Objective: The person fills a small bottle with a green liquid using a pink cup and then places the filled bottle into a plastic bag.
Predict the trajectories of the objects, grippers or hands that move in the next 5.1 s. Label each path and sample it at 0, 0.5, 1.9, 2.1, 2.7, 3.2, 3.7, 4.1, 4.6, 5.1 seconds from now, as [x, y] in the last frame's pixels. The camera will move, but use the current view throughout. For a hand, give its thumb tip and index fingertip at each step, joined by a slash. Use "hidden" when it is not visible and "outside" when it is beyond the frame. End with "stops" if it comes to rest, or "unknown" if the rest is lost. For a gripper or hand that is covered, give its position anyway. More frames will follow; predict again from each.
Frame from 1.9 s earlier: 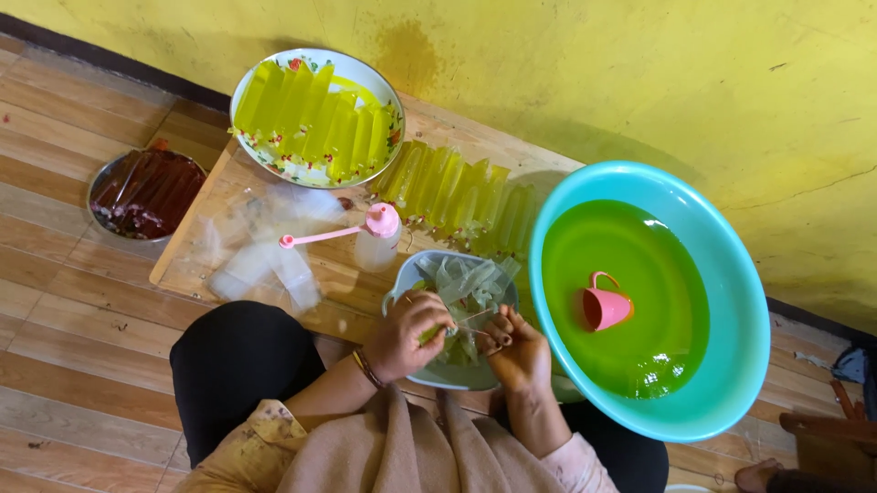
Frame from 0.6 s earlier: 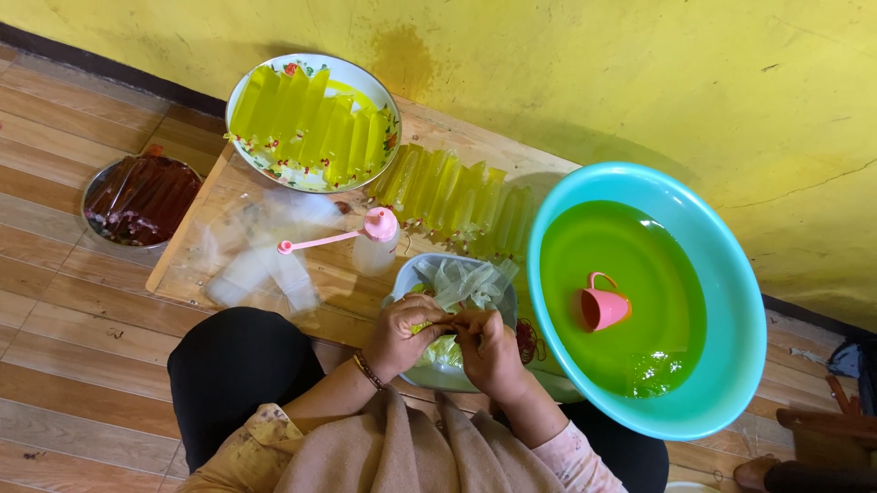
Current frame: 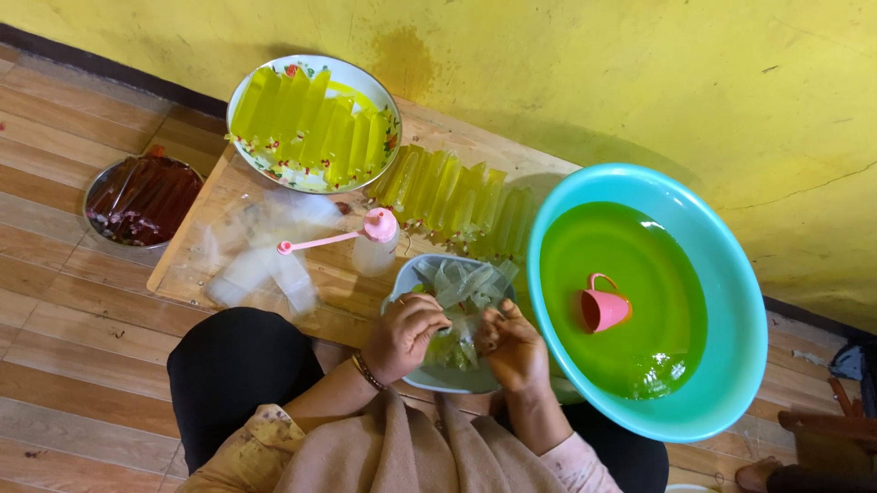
right hand: [499, 324]/[508, 305] [457, 334]/[463, 320] [494, 321]/[494, 287] [468, 336]/[479, 284] [454, 334]/[449, 305] [482, 340]/[475, 325] [464, 334]/[477, 296] [460, 331]/[460, 306] [465, 331]/[468, 314] [480, 330]/[492, 287]

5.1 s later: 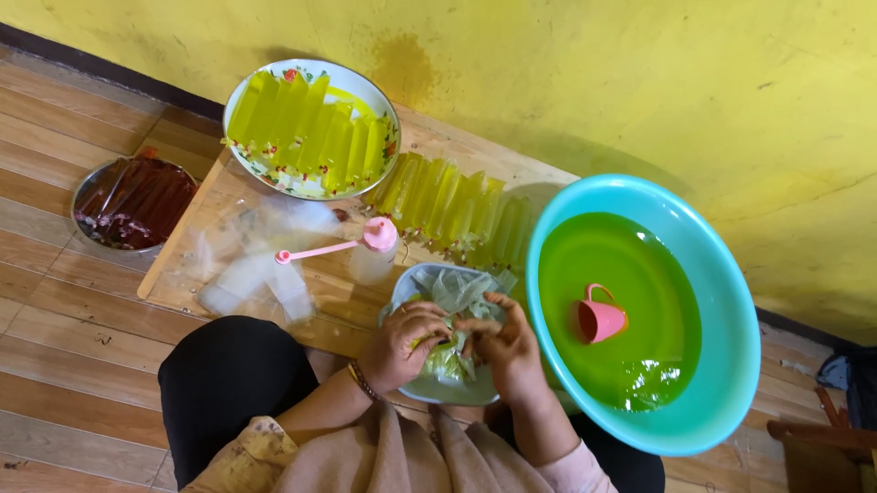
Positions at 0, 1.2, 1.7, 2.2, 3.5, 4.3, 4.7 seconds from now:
left hand: [441, 340]/[445, 334] [441, 321]/[442, 324] [446, 337]/[443, 336] [440, 352]/[446, 344] [450, 341]/[447, 334] stops
right hand: [479, 340]/[491, 297] [476, 359]/[472, 343] [477, 354]/[462, 308] [459, 357]/[469, 321] [463, 351]/[479, 294] [462, 354]/[463, 345] [490, 345]/[492, 305]

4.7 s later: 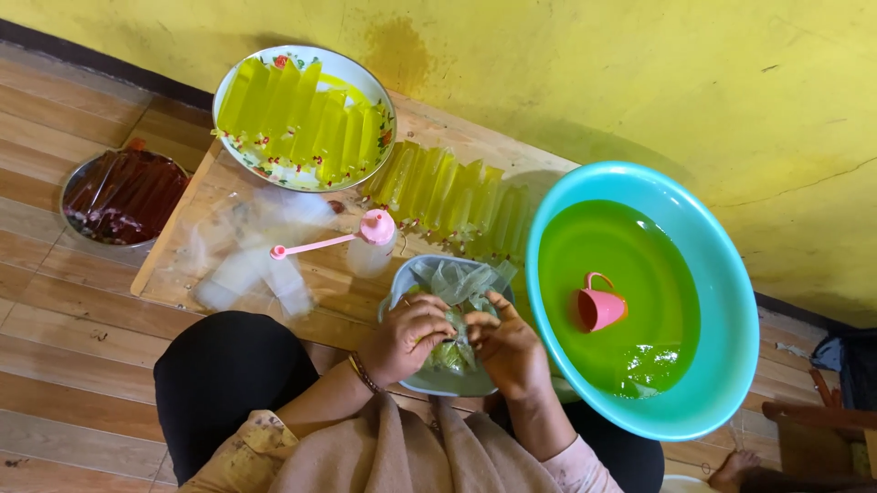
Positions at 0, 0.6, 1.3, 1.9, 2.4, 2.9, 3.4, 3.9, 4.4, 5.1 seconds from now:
left hand: [449, 336]/[450, 333] [443, 343]/[442, 335] [447, 333]/[446, 327] [453, 337]/[445, 328] [446, 348]/[446, 336] [455, 345]/[452, 328] [451, 333]/[451, 332] [451, 343]/[446, 342] [461, 359]/[463, 329] [457, 348]/[462, 339]
right hand: [489, 334]/[490, 293] [464, 348]/[473, 291] [453, 353]/[456, 339] [473, 345]/[502, 284] [463, 349]/[478, 291] [458, 350]/[463, 328] [493, 346]/[488, 312] [469, 350]/[492, 287] [466, 362]/[465, 304] [472, 351]/[470, 305]

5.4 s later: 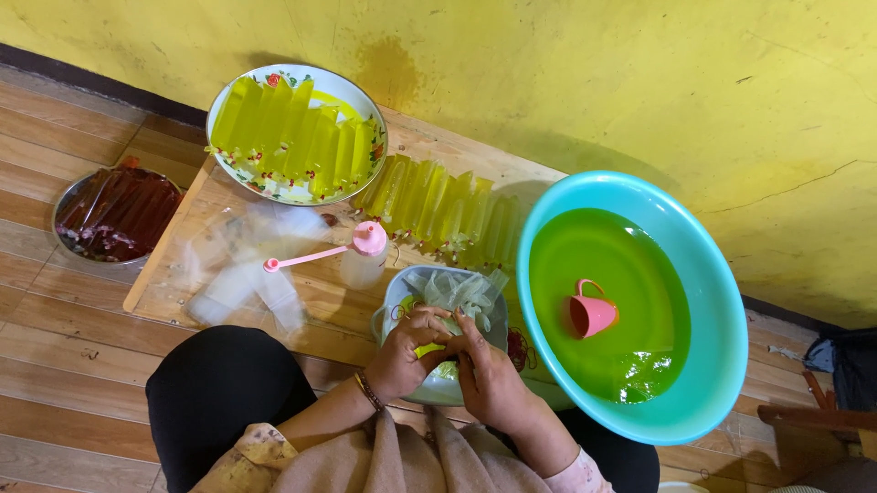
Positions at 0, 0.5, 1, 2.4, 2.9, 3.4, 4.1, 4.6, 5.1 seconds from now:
tied tube of yellow-green liquid: [428, 351] [423, 338] [425, 336] [426, 357] [423, 349] [431, 350] [428, 353] [426, 347] [414, 317]
left hand: [452, 354]/[456, 346] [437, 342]/[438, 338] [439, 338]/[439, 332] [450, 360]/[446, 355] [451, 348]/[445, 342] [444, 350]/[450, 352] [446, 347]/[443, 344] [450, 345]/[446, 342] [423, 324]/[425, 292]
right hand: [461, 358]/[457, 313] [458, 372]/[474, 319] [449, 381]/[457, 351] [465, 366]/[472, 303] [452, 367]/[453, 347] [491, 345]/[470, 317] [501, 369]/[477, 317] [508, 369]/[492, 301] [507, 356]/[505, 335]

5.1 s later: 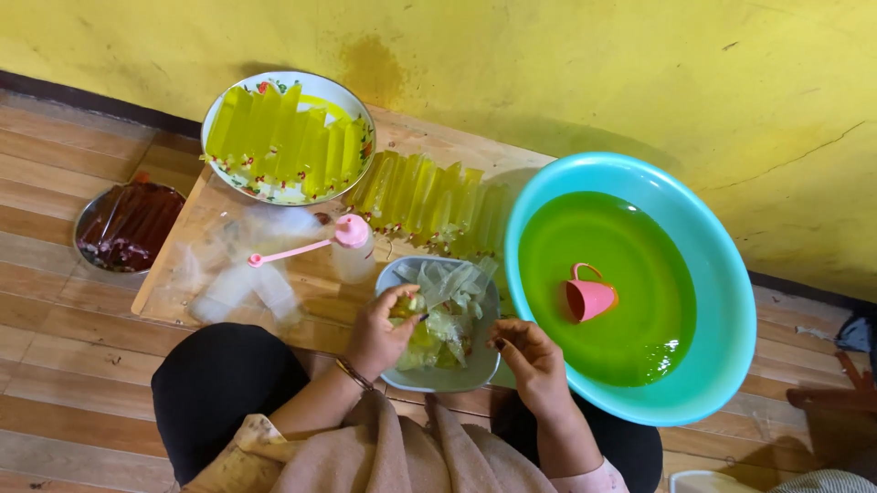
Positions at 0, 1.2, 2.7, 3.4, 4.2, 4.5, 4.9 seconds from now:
tied tube of yellow-green liquid: [407, 312] [428, 199] hidden hidden hidden hidden hidden
clear open-ended plastic sleeve: hidden hidden hidden [441, 317] [458, 297] [473, 303] [444, 311]
left hand: [416, 319]/[416, 287] [415, 222]/[436, 219] [533, 302]/[586, 252] [415, 326]/[423, 303] [445, 335]/[441, 291] [429, 330]/[433, 326] [403, 309]/[407, 278]
right hand: [501, 346]/[498, 326] [493, 369]/[487, 349] [484, 362]/[476, 342] [467, 359]/[458, 344] [472, 304]/[475, 298] [509, 296]/[517, 293] [453, 333]/[452, 309]

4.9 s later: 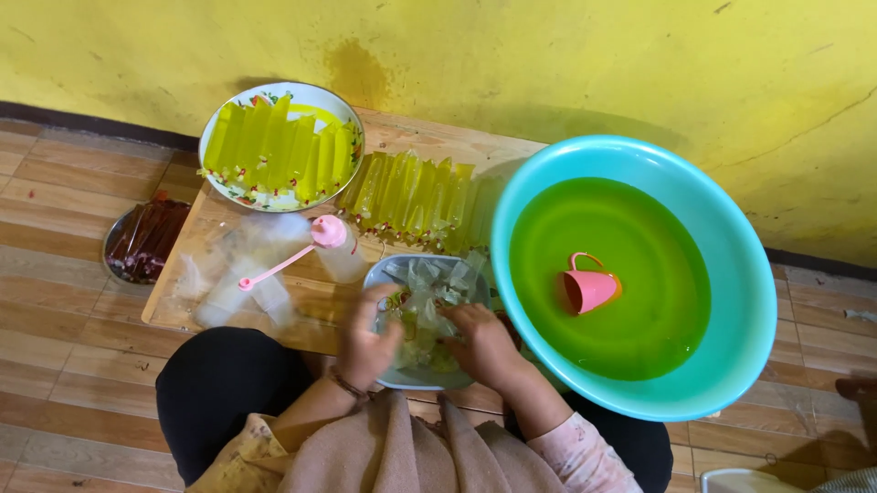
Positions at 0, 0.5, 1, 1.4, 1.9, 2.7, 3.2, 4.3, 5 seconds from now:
translucent squeeze bottle: [340, 257] [318, 242] [433, 322] [447, 329] [444, 331] [436, 322] [433, 328] [435, 322] [409, 324]
pink nozzle cap with strap: [327, 231] [310, 225] [453, 317] [467, 331] [468, 329] [460, 313] [454, 327] [468, 328] [430, 302]
clear open-ended plastic sleeve: [433, 315] [419, 327] hidden hidden hidden hidden hidden hidden hidden
left hand: [394, 315]/[393, 285] [349, 249]/[314, 220] [447, 342]/[439, 288] [466, 351]/[454, 305] [447, 358]/[452, 313] [436, 345]/[443, 297] [435, 350]/[436, 306] [434, 346]/[441, 295] [425, 349]/[411, 293]
right hand: [445, 337]/[441, 313] [445, 328]/[436, 302] [442, 343]/[464, 303] [440, 338]/[459, 308] [467, 346]/[456, 324] [466, 326]/[444, 331] [451, 341]/[447, 317] [453, 333]/[452, 306] [575, 255]/[561, 234]

